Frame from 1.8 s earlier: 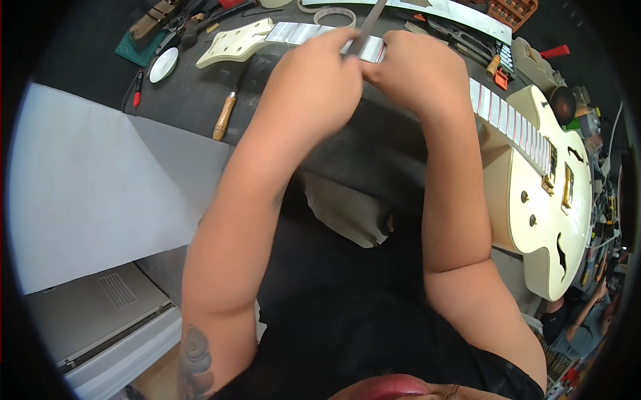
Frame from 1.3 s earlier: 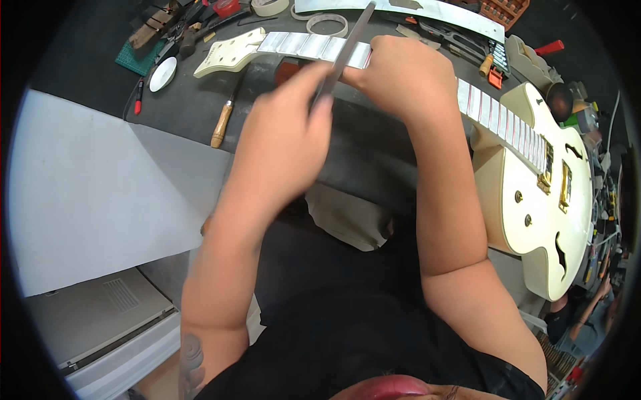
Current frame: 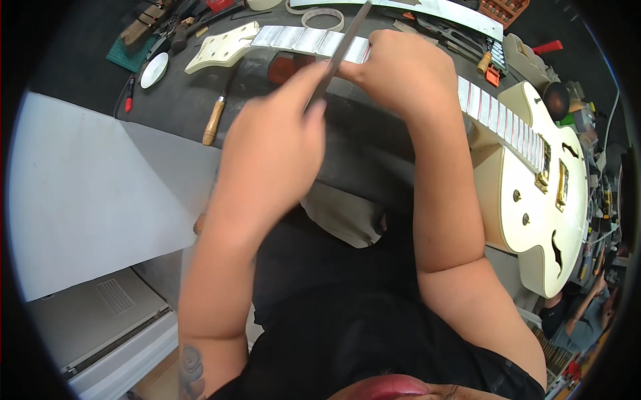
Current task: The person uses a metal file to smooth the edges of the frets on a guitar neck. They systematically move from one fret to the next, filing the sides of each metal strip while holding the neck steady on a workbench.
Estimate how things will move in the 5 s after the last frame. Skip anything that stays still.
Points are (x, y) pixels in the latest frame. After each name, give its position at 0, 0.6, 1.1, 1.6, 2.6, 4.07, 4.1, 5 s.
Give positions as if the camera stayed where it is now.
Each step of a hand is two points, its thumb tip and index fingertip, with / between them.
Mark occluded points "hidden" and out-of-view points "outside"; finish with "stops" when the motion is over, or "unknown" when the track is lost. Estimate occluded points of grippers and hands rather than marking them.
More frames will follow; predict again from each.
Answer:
long metal file: (332, 70) (326, 90) (336, 58) (338, 38) (325, 67) (322, 89) (326, 71) (302, 131)
left hand: (311, 110)/(317, 75) (305, 133)/(310, 96) (315, 91)/(319, 59) (319, 77)/(322, 54) (310, 106)/(319, 68) (299, 150)/(307, 103) (307, 120)/(315, 78) (279, 195)/(286, 143)

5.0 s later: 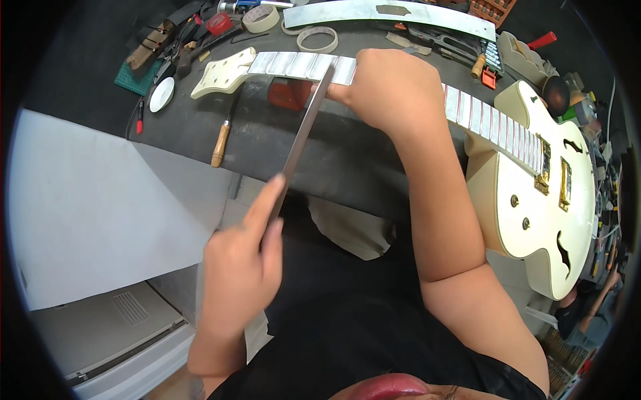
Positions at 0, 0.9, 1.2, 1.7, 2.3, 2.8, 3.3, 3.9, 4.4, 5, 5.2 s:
long metal file: (296, 152) (318, 76) (296, 157) (296, 245) hidden hidden hidden hidden (333, 207) (344, 228) (349, 231)
cream hollow-body electric guitar: (515, 136) (509, 131) (510, 134) (511, 134) (499, 128) (496, 126) (499, 129) (503, 132) (509, 135) (511, 142) (511, 142)
left hand: (279, 213)/(282, 165) (308, 108)/(313, 75) (283, 227)/(283, 179) (287, 292)/(282, 268) (340, 227)/(344, 215) (346, 233)/(350, 222) (353, 230)/(356, 220) (356, 227)/(358, 217) (323, 223)/(322, 218) (340, 234)/(342, 232) (348, 235)/(350, 235)
right hand: (338, 90)/(371, 87) (322, 90)/(369, 82) (321, 91)/(372, 85) (322, 89)/(372, 84) (327, 108)/(380, 89) (329, 112)/(379, 88) (334, 110)/(383, 87) (327, 102)/(382, 87) (326, 86)/(364, 57) (350, 173)/(365, 137) (352, 175)/(374, 130)

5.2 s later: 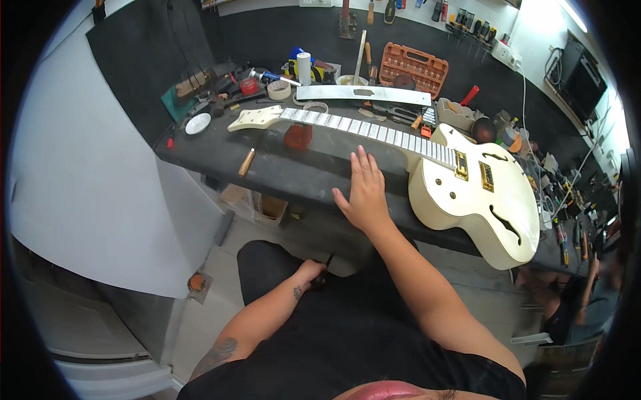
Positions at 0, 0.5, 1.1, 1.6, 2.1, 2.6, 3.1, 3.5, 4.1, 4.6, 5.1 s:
long metal file: (327, 264) (321, 260) (318, 221) (311, 243) (309, 245) (296, 231) (316, 244) (309, 245) (318, 240) (327, 234) (328, 239)
left hand: (327, 267)/(328, 268) (320, 266)/(323, 265) (312, 265)/(309, 234) (298, 284)/(299, 254) (285, 290)/(290, 260) (271, 269)/(295, 254) (285, 278)/(310, 265) (278, 279)/(307, 269) (291, 272)/(319, 264) (295, 275)/(311, 252) (292, 277)/(315, 260)
right hand: (336, 191)/(350, 160) (332, 194)/(344, 169) (312, 242)/(312, 252) (321, 212)/(323, 226) (340, 187)/(341, 201) (304, 237)/(301, 235) (311, 231)/(316, 236) (375, 171)/(366, 176) (310, 231)/(313, 232) (314, 224)/(327, 220) (341, 188)/(343, 198)

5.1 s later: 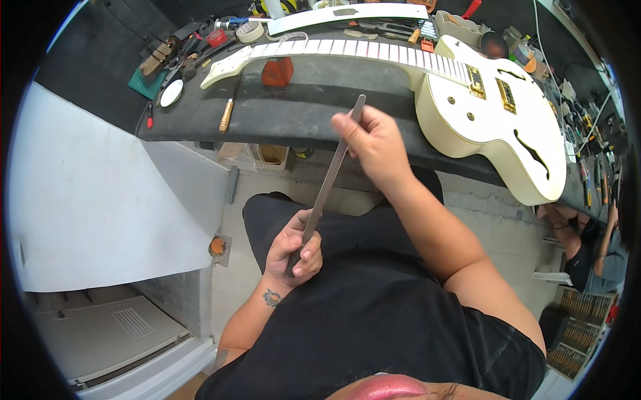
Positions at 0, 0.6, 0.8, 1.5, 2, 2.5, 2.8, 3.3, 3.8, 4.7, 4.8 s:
long metal file: (327, 185) (323, 182) (329, 183) (324, 178) (293, 101) (310, 48) (292, 103) (290, 102) (291, 100) (273, 116) (272, 119)
left hand: (294, 236)/(317, 211) (293, 227)/(317, 209) (295, 232)/(323, 214) (310, 221)/(312, 194) (282, 150)/(286, 121) (297, 72)/(297, 58) (283, 143)/(285, 113) (279, 138)/(285, 108) (278, 137)/(285, 108) (269, 177)/(263, 146) (268, 178)/(262, 148)
right hand: (332, 121)/(338, 133) (300, 192)/(316, 198) (324, 135)/(326, 146) (300, 186)/(318, 189) (350, 46)/(344, 39) (342, 51)/(334, 43) (343, 50)/(336, 43) (344, 49)/(336, 43) (344, 48)/(335, 42) (340, 100)/(334, 94) (384, 101)/(377, 89)

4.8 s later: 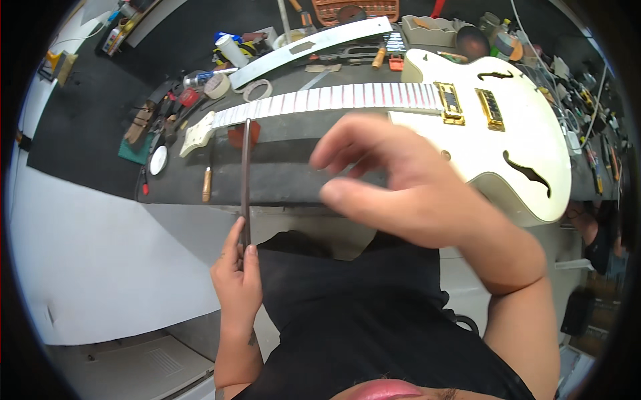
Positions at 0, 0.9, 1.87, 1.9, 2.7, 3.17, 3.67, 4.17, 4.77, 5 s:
long metal file: (245, 190) (191, 127) (195, 157) (196, 166) (239, 158) (236, 185) (238, 191) (236, 196) (238, 150) (244, 146)
cream hollow-body electric guitar: (405, 95) (382, 105) (371, 111) (370, 112) (380, 122) (379, 122) (381, 123) (379, 121) stops
reddish-brown neck rest block: (242, 133) (237, 140) (233, 151) stops
left hand: (251, 248)/(241, 221) (243, 142)/(227, 151) (232, 183)/(226, 192) (231, 193)/(224, 198) (235, 213)/(234, 180) (235, 240)/(231, 210) (235, 242)/(233, 209) (233, 245)/(229, 216) (231, 207)/(230, 177) (236, 197)/(234, 170)
right hand: (331, 186)/(329, 163) (358, 125)/(360, 97) (347, 133)/(345, 106) (346, 135)/(342, 107) (351, 135)/(305, 107) stops

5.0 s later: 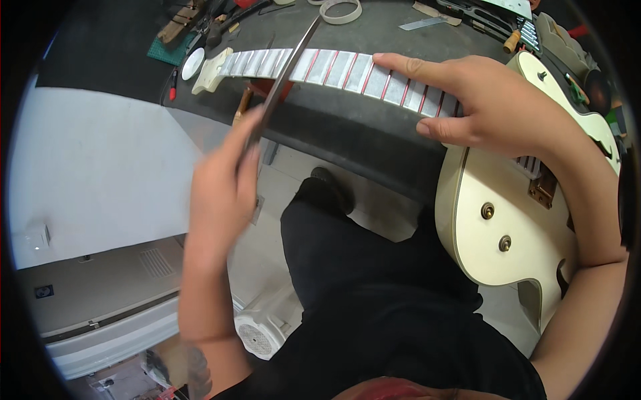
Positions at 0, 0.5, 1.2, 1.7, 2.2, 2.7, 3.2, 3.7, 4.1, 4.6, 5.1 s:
long metal file: (278, 88) (280, 77) (257, 160) (256, 157) (259, 150) (260, 141) (262, 136) (262, 118) (278, 73) (280, 68) (281, 66)
left hand: (252, 157)/(257, 119) (255, 140)/(257, 103) (237, 218)/(238, 181) (236, 223)/(237, 189) (239, 211)/(241, 175) (239, 205)/(242, 169) (239, 198)/(243, 161) (240, 179)/(246, 139) (255, 119)/(262, 84) (253, 122)/(261, 87) (261, 111)/(264, 80)
right hand: (432, 122)/(379, 64) (430, 122)/(373, 61) (428, 122)/(371, 61) (426, 123)/(368, 63) (426, 122)/(375, 63) (430, 122)/(374, 61) (428, 120)/(373, 61) (427, 122)/(372, 61) (426, 122)/(369, 61) stops

